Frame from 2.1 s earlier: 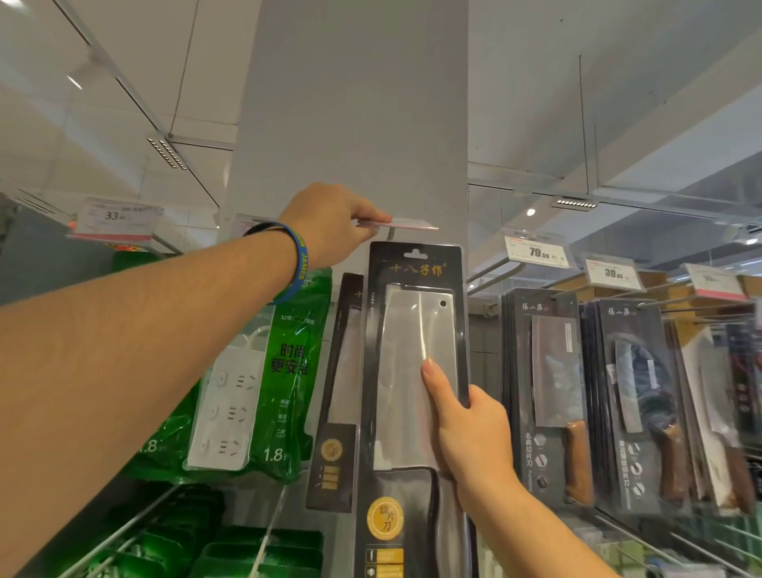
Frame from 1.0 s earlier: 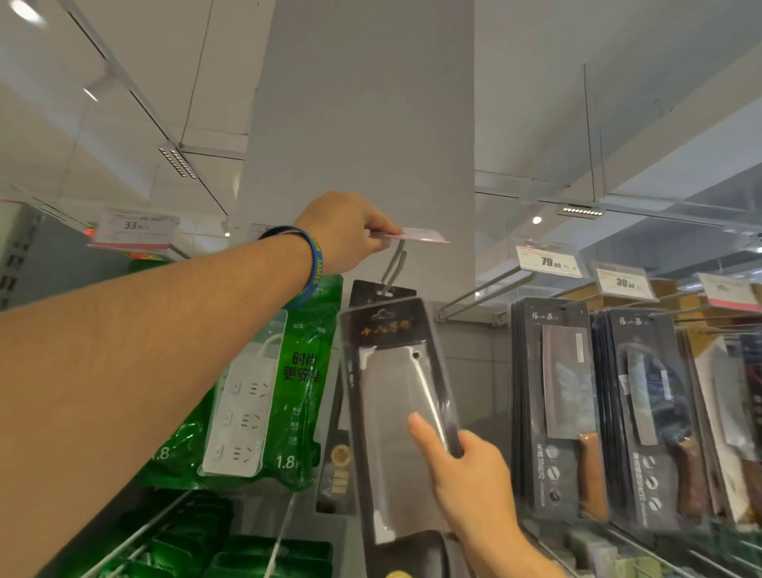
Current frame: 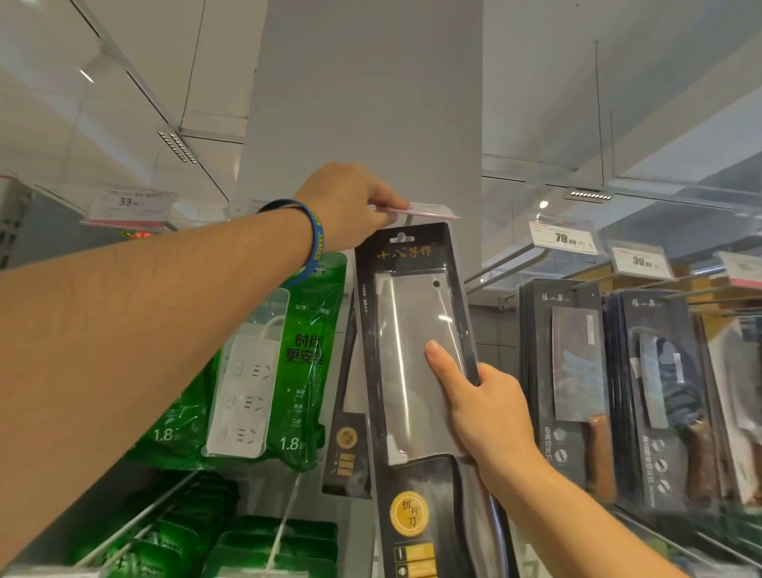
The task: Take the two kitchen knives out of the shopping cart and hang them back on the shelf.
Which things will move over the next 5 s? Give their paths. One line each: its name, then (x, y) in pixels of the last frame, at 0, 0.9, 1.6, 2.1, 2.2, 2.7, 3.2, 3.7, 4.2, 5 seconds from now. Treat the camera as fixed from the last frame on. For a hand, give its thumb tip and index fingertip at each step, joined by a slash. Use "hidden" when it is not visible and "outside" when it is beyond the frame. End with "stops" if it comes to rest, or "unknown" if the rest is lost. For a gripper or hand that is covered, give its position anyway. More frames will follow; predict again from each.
cleaver in black package: (429, 417) (393, 403) (378, 371) hidden hidden hidden hidden hidden hidden hidden
left hand: (393, 204)/(402, 196) (390, 220)/(405, 203) (375, 491)/(382, 482) unknown
right hand: (431, 344)/(449, 391) (401, 345)/(427, 368) (450, 519)/(455, 538) unknown

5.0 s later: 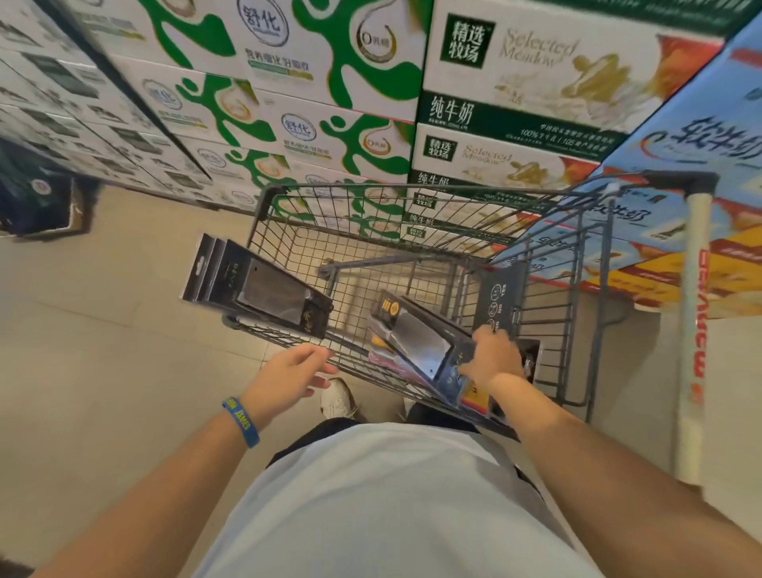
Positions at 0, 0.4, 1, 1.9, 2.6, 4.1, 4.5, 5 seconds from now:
cleaver in black package: (419, 341) (418, 342) (420, 335) (383, 191) (349, 167) outside hidden hidden
cleaver in yellow package: (423, 375) (423, 375) (426, 369) (329, 130) (153, 51) outside hidden hidden
left hand: (325, 347)/(335, 354) (311, 335)/(321, 343) (317, 343)/(329, 351) (349, 245)/(323, 116) outside/(272, 52) outside unknown
right hand: (465, 363)/(480, 341) (467, 356)/(477, 340) (457, 353)/(467, 350) (425, 130)/(364, 65) (346, 183)/(385, 111) outside unknown

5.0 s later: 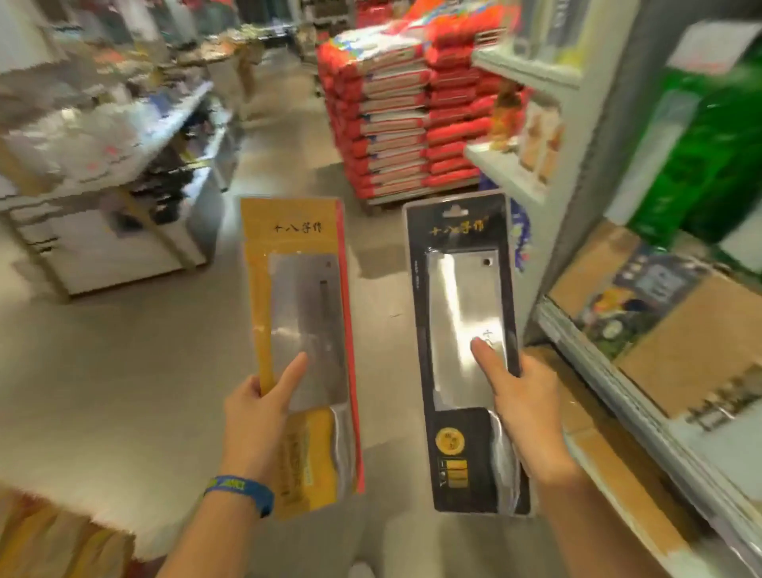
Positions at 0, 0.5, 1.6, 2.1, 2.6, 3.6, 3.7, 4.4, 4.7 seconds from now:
cleaver in black package: (467, 358) (603, 276) hidden hidden hidden hidden hidden hidden hidden
cleaver in yellow package: (304, 358) (478, 213) outside outside hidden hidden hidden hidden hidden
left hand: (313, 353)/(290, 383) (477, 221)/(472, 235) outside outside unknown
right hand: (484, 339)/(482, 343) (624, 255)/(640, 260) unknown

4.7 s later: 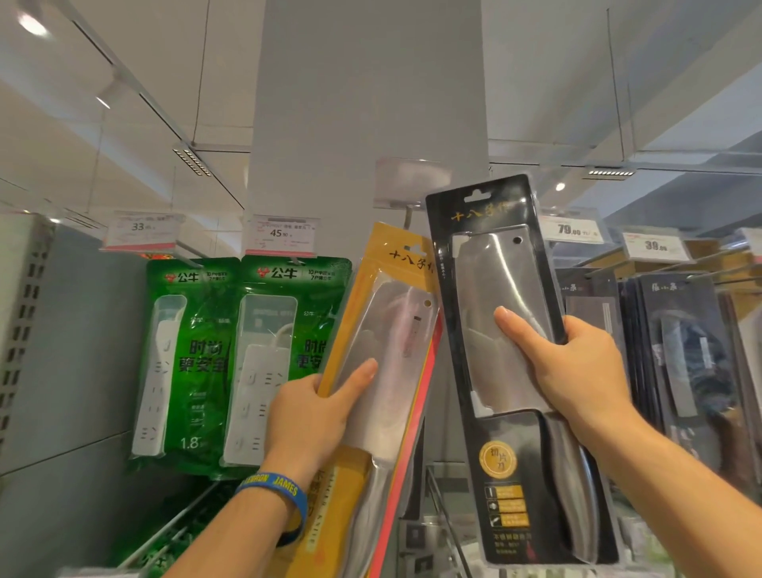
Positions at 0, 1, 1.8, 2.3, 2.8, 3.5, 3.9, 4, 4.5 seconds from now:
cleaver in black package: (517, 372) (522, 387) (529, 396) (516, 406) (503, 438) (504, 447) (474, 444) (456, 426) (422, 456)
cleaver in yellow package: (369, 405) (360, 420) (351, 414) (344, 403) (359, 418) (364, 411) stops
flip-up price tag holder: (413, 182) (416, 190) (413, 212) (413, 212) (413, 212) (413, 212) (415, 206) stops
left hand: (376, 364)/(336, 410) (379, 365)/(341, 404) (373, 365)/(317, 400) (358, 348)/(318, 399) (374, 355)/(354, 395) (391, 283)/(357, 255) (394, 197)/(395, 197) (397, 194)/(394, 196) (400, 193)/(390, 199)
right hand: (501, 313)/(540, 350) (503, 323)/(534, 341) (516, 331)/(548, 345) (506, 346)/(536, 354) (487, 370)/(527, 404) (499, 379)/(522, 404) (472, 372)/(518, 423) (455, 358)/(490, 409) (425, 379)/(459, 421)

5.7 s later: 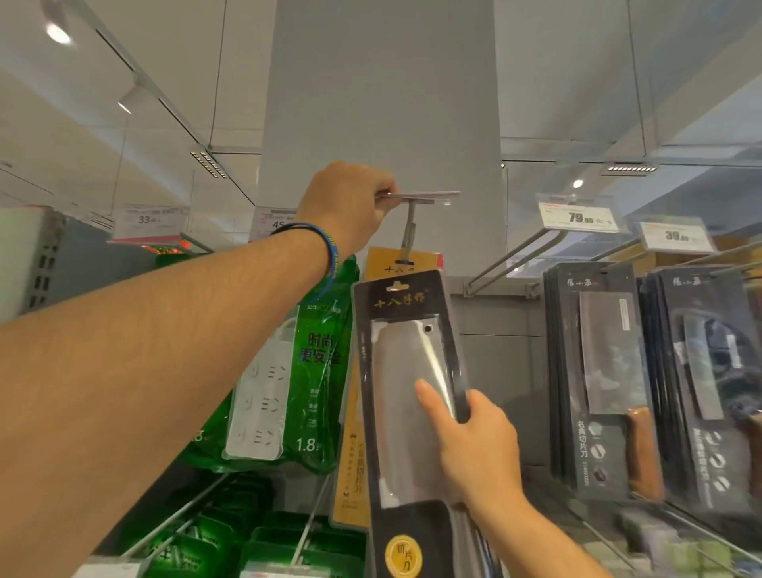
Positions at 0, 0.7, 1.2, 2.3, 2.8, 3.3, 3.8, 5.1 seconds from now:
cleaver in black package: (419, 462) (430, 418) (413, 485) (431, 405) (415, 415) (425, 419) (430, 418) (425, 412)
left hand: (399, 186)/(393, 189) (403, 182)/(393, 186) (399, 185)/(391, 189) (394, 187)/(392, 190) (393, 191)/(397, 188) (388, 196)/(398, 189) (390, 195)/(399, 185) (394, 194)/(404, 188)
right hand: (424, 378)/(455, 425) (432, 341)/(456, 387) (414, 400)/(443, 439) (440, 337)/(453, 377) (422, 344)/(436, 382) (418, 341)/(437, 378) (425, 340)/(453, 383) (426, 329)/(440, 364)

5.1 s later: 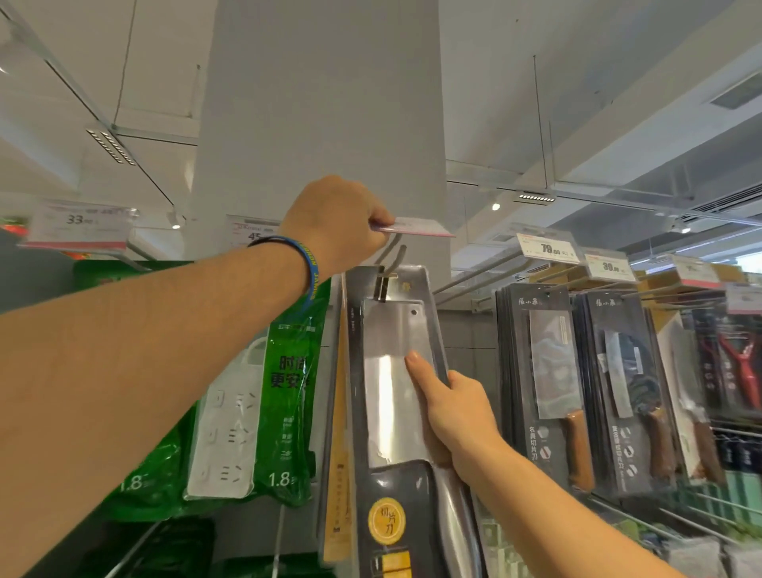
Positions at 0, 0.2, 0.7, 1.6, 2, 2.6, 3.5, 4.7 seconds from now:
cleaver in black package: (410, 435) (393, 423) (383, 411) hidden hidden hidden hidden hidden
left hand: (388, 217)/(394, 210) (387, 265)/(391, 213) (376, 421)/(368, 399) unknown
right hand: (411, 352)/(418, 384) (393, 354)/(417, 372) (407, 397)/(422, 425) unknown

